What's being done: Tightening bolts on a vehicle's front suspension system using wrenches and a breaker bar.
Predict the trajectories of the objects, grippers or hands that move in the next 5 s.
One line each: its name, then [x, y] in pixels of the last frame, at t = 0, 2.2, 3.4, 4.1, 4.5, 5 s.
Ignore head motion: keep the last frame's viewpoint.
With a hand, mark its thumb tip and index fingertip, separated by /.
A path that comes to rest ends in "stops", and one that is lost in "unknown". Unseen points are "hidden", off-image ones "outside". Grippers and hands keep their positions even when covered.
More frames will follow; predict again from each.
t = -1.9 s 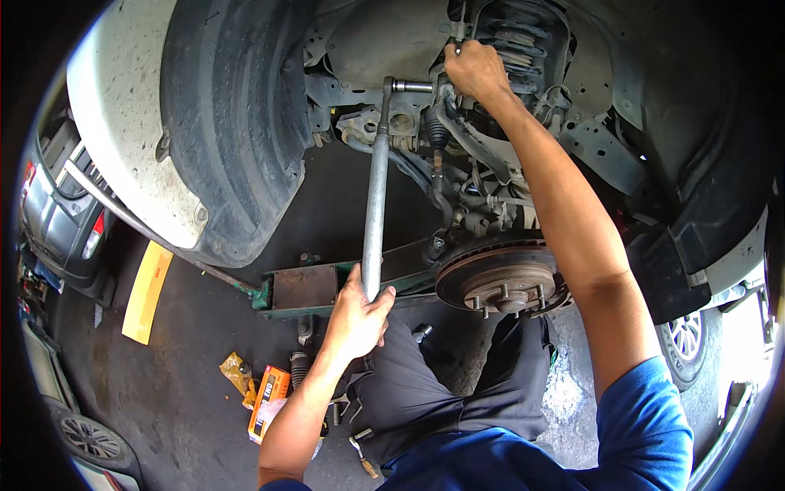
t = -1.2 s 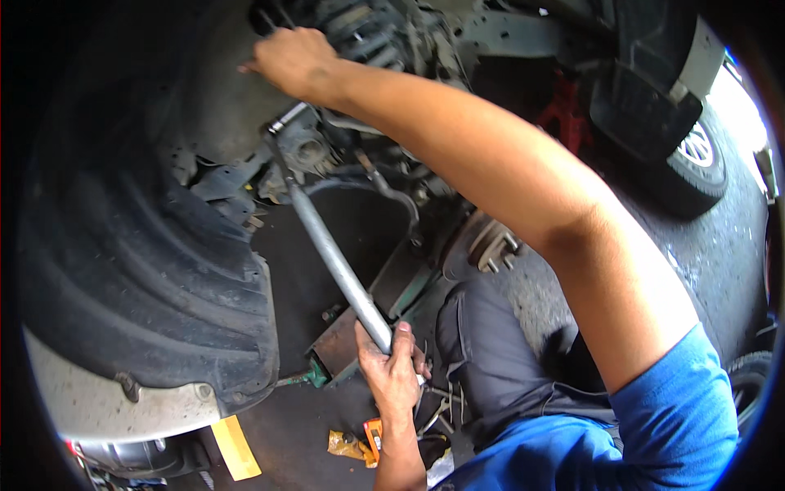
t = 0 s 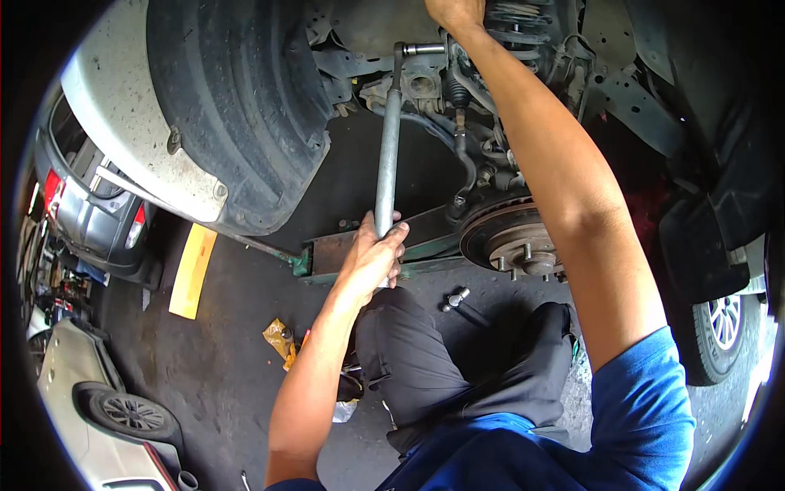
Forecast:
long silver breaker bar with socket and pipe extension: [389, 153] [395, 140] [397, 150] [399, 149] [396, 151] [403, 147]
left hand: [409, 225]/[400, 221] [416, 212]/[410, 215] [412, 238]/[389, 216] [418, 221]/[397, 227] [407, 228]/[399, 239] [413, 226]/[406, 235]

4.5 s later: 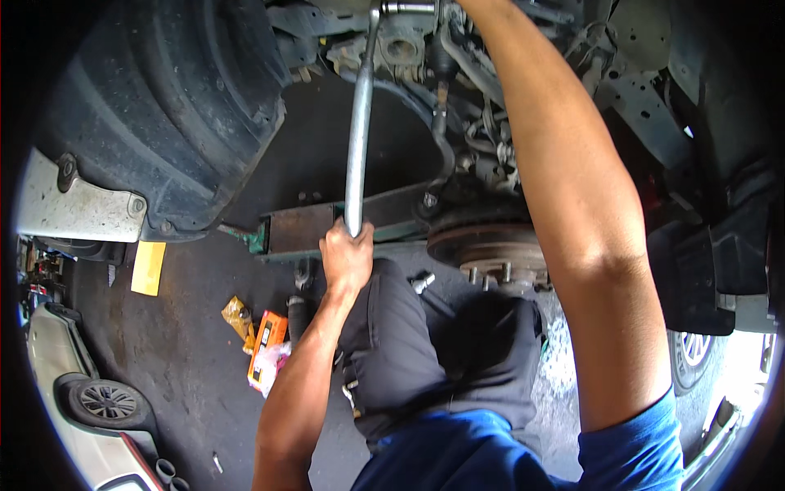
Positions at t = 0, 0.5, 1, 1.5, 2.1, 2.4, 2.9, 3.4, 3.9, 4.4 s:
long silver breaker bar with socket and pipe extension: [359, 126] [370, 120] [369, 115] [366, 116] [381, 117] [368, 113] [327, 142] [364, 135] [368, 127] [360, 121]
left hand: [366, 220]/[357, 231] [375, 213]/[367, 221] [375, 210]/[369, 213] [378, 203]/[372, 209] [384, 205]/[376, 206] [378, 198]/[371, 198] [353, 224]/[352, 221] [372, 238]/[361, 224] [373, 234]/[348, 207] [370, 225]/[342, 211]

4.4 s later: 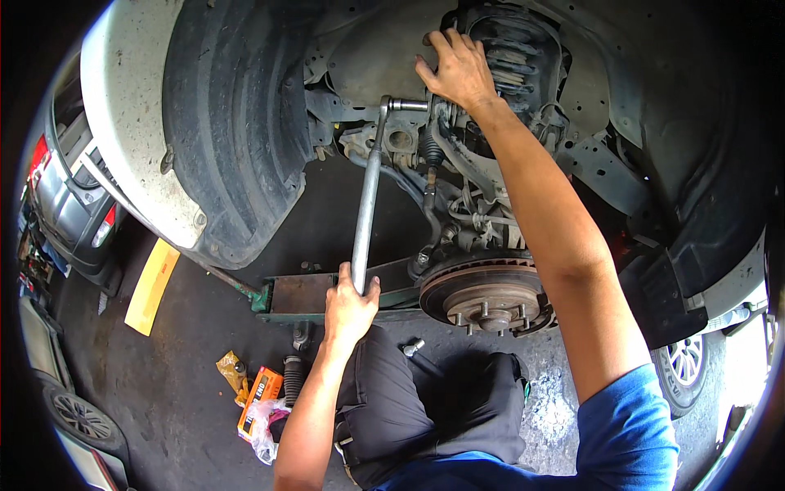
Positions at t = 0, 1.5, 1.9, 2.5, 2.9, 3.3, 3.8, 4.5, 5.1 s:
left hand: [373, 279]/[350, 268] [365, 289]/[348, 278] [367, 280]/[353, 288] [365, 287]/[354, 313] [359, 293]/[352, 304] [362, 294]/[354, 302] [363, 288]/[357, 294] [374, 281]/[368, 288] [376, 277]/[370, 282]
right hand: [417, 58]/[427, 38] [434, 85]/[451, 35] [442, 78]/[463, 43] [436, 80]/[459, 48] [442, 74]/[456, 49] [435, 79]/[457, 57] [439, 73]/[457, 45] [441, 76]/[460, 46] [445, 71]/[468, 42]

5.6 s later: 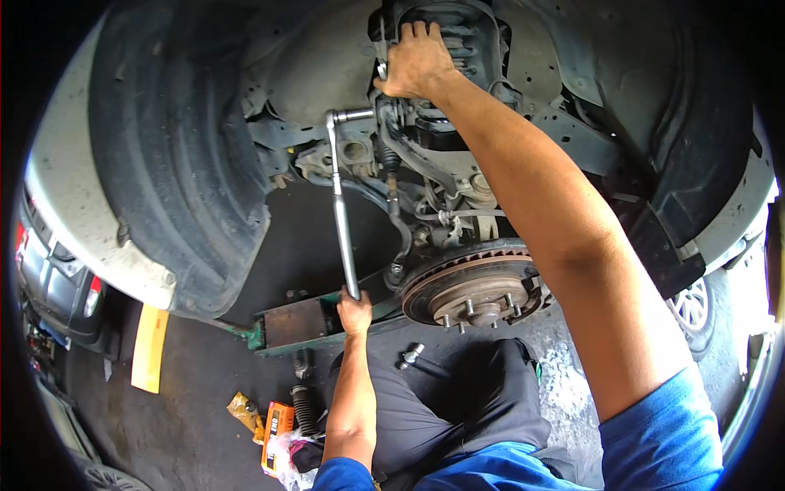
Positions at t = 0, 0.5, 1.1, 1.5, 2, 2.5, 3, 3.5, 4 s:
long silver breaker bar with socket and pipe extension: [340, 210] [331, 223] [323, 222] [322, 228] [312, 219] [324, 239] [323, 226] [321, 226] [331, 226]
left hand: [361, 290]/[344, 286] [344, 315]/[336, 310] [337, 325]/[329, 309] [343, 328]/[334, 312] [326, 318]/[317, 298] [339, 316]/[325, 303] [350, 309]/[347, 328] [341, 314]/[334, 327] [349, 312]/[343, 321]
right hand: [379, 81]/[402, 53] [376, 78]/[396, 52] [379, 78]/[398, 54] [379, 82]/[398, 57] [365, 88]/[373, 43] [380, 76]/[393, 40] stops

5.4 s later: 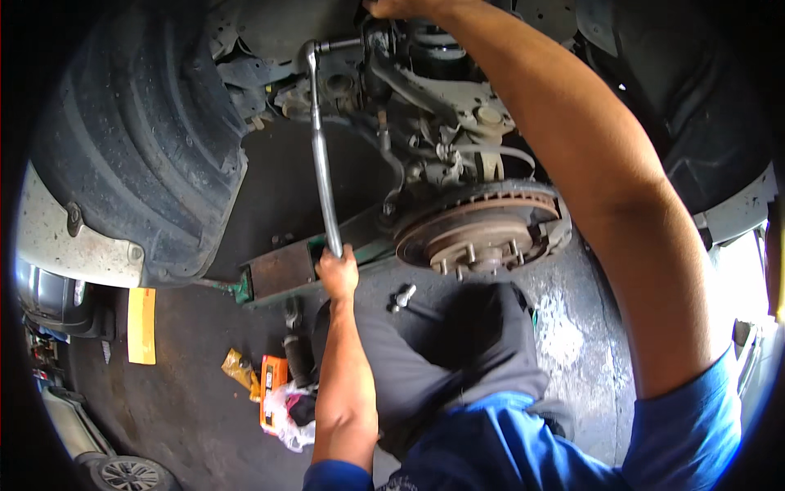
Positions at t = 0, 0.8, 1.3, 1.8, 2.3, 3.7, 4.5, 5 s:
long silver breaker bar with socket and pipe extension: [321, 156] [324, 158] [311, 170] [310, 163] [311, 169] [312, 164] [304, 167] [304, 179]
left hand: [347, 240]/[342, 251] [346, 252]/[339, 262] [348, 278]/[333, 276] [331, 278]/[323, 275] [336, 277]/[324, 266] [341, 260]/[310, 244] [319, 250]/[308, 253] [321, 258]/[304, 259]

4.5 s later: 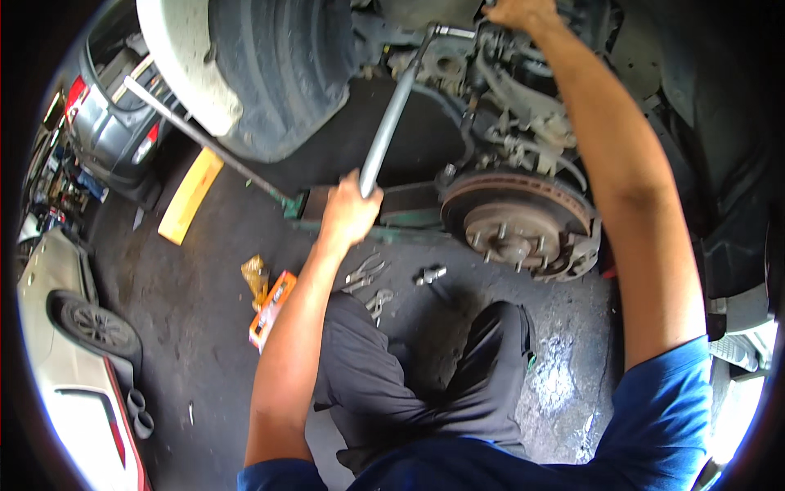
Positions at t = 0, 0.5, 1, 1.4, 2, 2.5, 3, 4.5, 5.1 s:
long silver breaker bar with socket and pipe extension: [392, 113] [389, 121] [389, 120] [392, 119] [395, 111] [400, 111] [411, 111] [401, 112] [400, 111]
left hand: [378, 182]/[368, 183] [376, 187]/[362, 186] [374, 187]/[360, 187] [376, 188]/[363, 191] [377, 185]/[364, 182] [386, 195]/[381, 191] [404, 202]/[391, 190] [386, 192]/[368, 175] [395, 182]/[373, 176]

